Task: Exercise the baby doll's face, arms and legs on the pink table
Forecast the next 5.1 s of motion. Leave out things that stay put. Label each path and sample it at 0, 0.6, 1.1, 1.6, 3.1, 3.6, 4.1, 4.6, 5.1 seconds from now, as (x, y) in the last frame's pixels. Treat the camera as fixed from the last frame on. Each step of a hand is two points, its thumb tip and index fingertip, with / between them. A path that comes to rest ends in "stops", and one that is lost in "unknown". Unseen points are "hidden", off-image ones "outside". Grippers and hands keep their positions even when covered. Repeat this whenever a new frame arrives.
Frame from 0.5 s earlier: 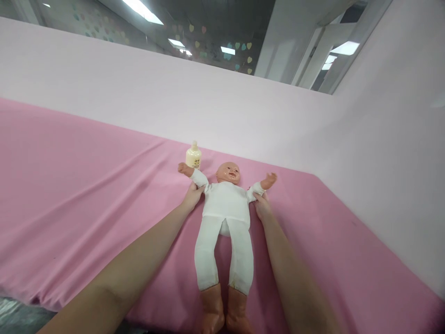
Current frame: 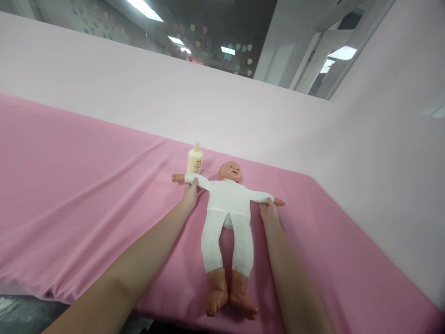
left hand: (197, 177)/(196, 174) (200, 178)/(197, 173) (202, 177)/(198, 172) (215, 194)/(222, 187) (213, 191)/(218, 183) (205, 181)/(203, 178) (210, 185)/(212, 180) (213, 188)/(215, 179) (206, 184)/(201, 175)

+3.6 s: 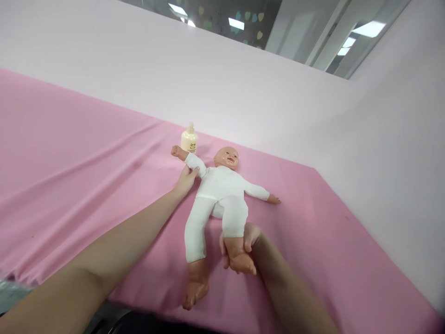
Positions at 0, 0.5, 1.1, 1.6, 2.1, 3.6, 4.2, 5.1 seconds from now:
left hand: (199, 166)/(198, 164) (204, 171)/(207, 166) (207, 174)/(210, 166) (200, 170)/(195, 160) (208, 175)/(211, 169) (207, 176)/(214, 171) stops
right hand: (250, 249)/(220, 249) (262, 224)/(238, 228) (248, 198)/(232, 206) (247, 267)/(218, 264) (255, 212)/(233, 216) (243, 198)/(225, 199) (245, 203)/(227, 204) (241, 200)/(227, 205)

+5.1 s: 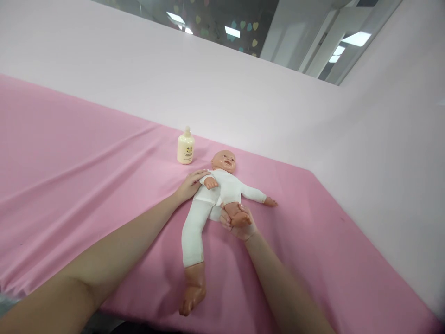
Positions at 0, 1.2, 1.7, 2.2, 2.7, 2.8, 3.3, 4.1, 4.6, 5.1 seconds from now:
right hand: (237, 203)/(223, 208) (247, 201)/(232, 212) (242, 198)/(229, 208) (242, 199)/(227, 207) (240, 202)/(225, 213) (241, 202)/(225, 214) (239, 211)/(222, 222) (245, 203)/(229, 206) (239, 198)/(225, 203) (239, 197)/(224, 203)

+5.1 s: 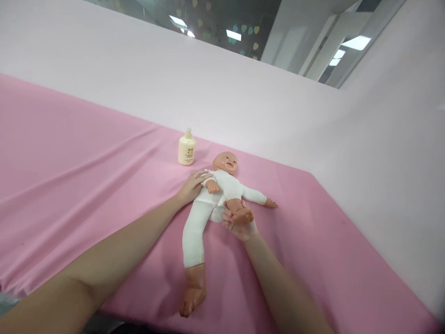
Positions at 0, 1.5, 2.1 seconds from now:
right hand: (240, 199)/(225, 204) (240, 202)/(224, 207) (248, 210)/(224, 214)

